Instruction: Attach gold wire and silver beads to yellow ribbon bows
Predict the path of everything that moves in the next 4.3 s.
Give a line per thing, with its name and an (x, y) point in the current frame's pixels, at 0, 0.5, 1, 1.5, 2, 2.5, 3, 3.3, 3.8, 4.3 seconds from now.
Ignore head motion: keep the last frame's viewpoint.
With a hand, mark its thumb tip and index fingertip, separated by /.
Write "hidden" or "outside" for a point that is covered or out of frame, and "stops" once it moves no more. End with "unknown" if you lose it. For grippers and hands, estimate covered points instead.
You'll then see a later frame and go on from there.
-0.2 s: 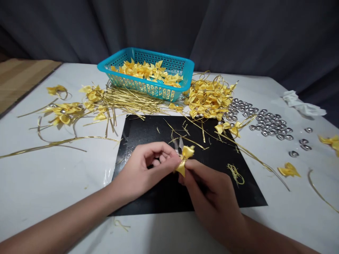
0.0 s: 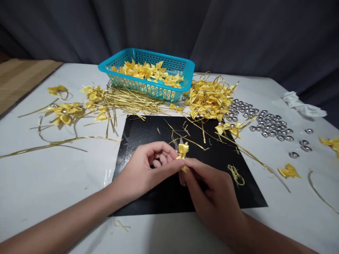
yellow ribbon bow with silver bead: (182, 155) (182, 153) (180, 153) (175, 155) (175, 158) (178, 158) (176, 158) (178, 158) (172, 156) (174, 169)
thin gold wire: hidden hidden hidden (174, 172) (175, 175) (179, 166) (179, 165) (181, 164) (194, 172) (185, 200)
left hand: (187, 164)/(177, 165) (185, 155)/(183, 168) (179, 151)/(175, 165) (174, 150)/(168, 167) (175, 152)/(169, 169) (177, 155)/(171, 169) (175, 156)/(170, 167) (176, 153)/(172, 168) (167, 148)/(164, 163) (181, 154)/(175, 170)
right hand: (185, 168)/(182, 182) (184, 166)/(183, 180) (184, 167)/(181, 179) (187, 173)/(177, 173) (186, 174)/(180, 180) (187, 174)/(184, 184) (187, 173)/(186, 187) (188, 172)/(182, 183) (212, 160)/(217, 132) (187, 169)/(180, 165)

